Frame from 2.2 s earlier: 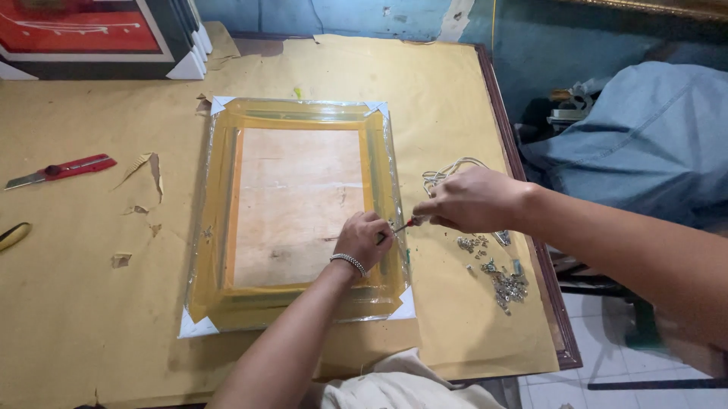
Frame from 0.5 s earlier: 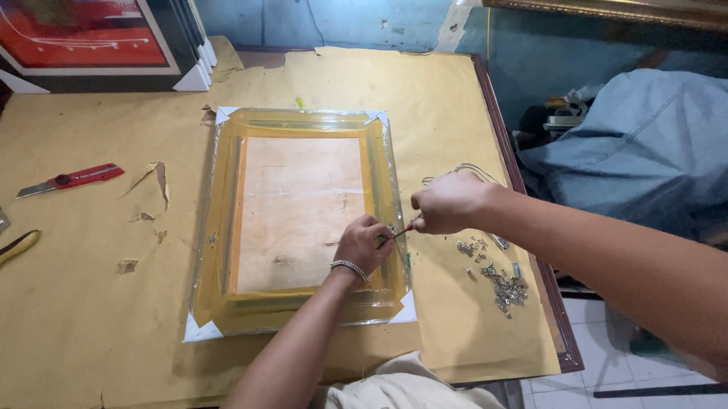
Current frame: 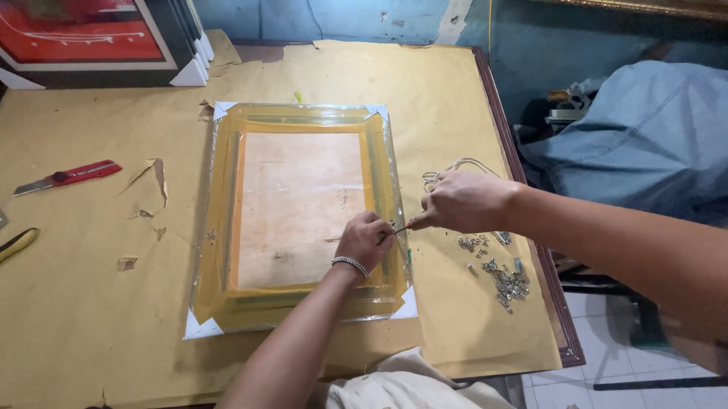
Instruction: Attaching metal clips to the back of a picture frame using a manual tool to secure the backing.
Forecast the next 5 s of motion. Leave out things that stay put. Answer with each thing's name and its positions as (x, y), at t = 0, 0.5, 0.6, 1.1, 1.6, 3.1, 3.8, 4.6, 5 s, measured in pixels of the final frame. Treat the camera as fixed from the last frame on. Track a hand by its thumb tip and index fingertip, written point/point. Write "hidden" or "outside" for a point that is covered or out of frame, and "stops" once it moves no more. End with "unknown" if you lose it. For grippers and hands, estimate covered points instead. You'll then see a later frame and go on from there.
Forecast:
screwdriver with clear handle and red collar: (416, 223) (418, 217) (418, 217) (415, 222) (409, 210) (420, 217) stops
right hand: (434, 214)/(420, 227) (421, 216)/(424, 220) (426, 216)/(432, 221) (427, 218)/(424, 222) (411, 193)/(413, 203) (429, 215)/(429, 206) (426, 215)/(420, 214) (436, 203)/(423, 211) (433, 214)/(419, 215)

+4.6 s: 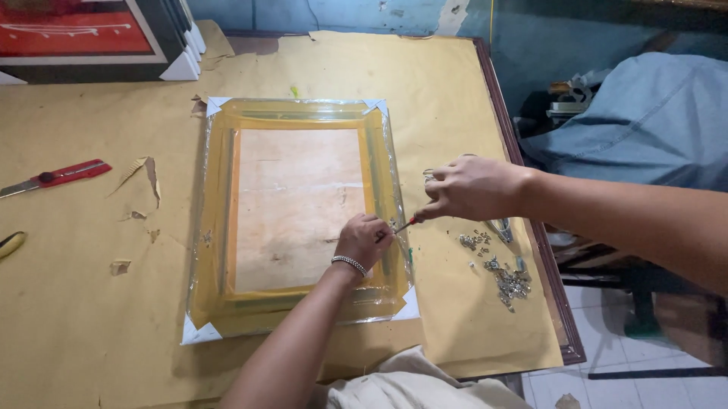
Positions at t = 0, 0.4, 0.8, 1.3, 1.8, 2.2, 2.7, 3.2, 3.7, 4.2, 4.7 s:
right hand: (440, 203)/(427, 211) (437, 214)/(422, 214) (422, 207)/(423, 210) (438, 206)/(427, 213) (426, 212)/(425, 212) (427, 209)/(435, 213) (435, 216)/(431, 218) (430, 215)/(423, 211) (450, 220)/(437, 197) (437, 220)/(427, 217) (437, 207)/(443, 218)

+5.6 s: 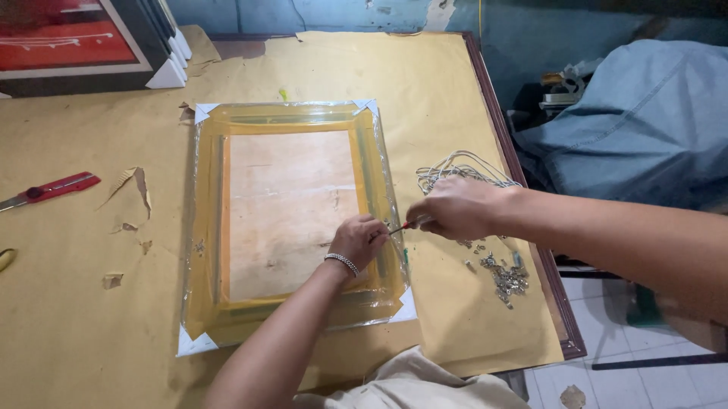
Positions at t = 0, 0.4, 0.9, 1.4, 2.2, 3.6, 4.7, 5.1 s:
left hand: (385, 238)/(382, 237) (386, 237)/(382, 235) (384, 240)/(384, 224) stops
right hand: (423, 223)/(414, 225) (416, 217)/(415, 218) (444, 211)/(416, 220) (423, 223)/(417, 225) (436, 222)/(420, 226) (433, 225)/(421, 227) (445, 213)/(429, 205) (426, 222)/(445, 224)

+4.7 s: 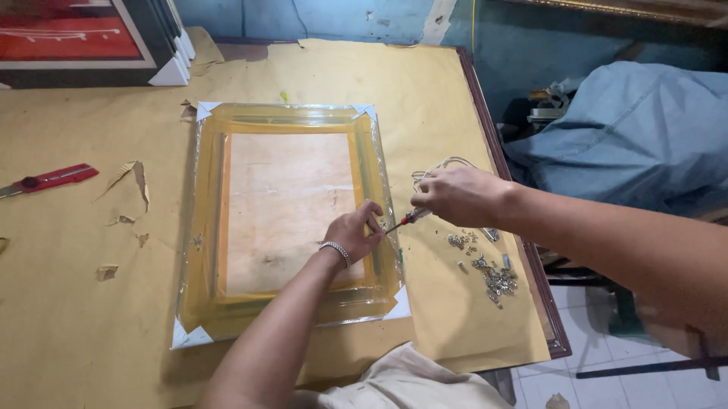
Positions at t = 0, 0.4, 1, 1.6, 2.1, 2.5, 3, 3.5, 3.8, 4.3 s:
right hand: (438, 209)/(423, 201) (421, 217)/(438, 219) (424, 219)/(439, 224) (410, 213)/(415, 211) (414, 210)/(422, 217) (433, 212)/(417, 206) (412, 220)/(408, 217) (424, 219)/(421, 200) (423, 221)/(408, 222) (415, 218)/(412, 218)

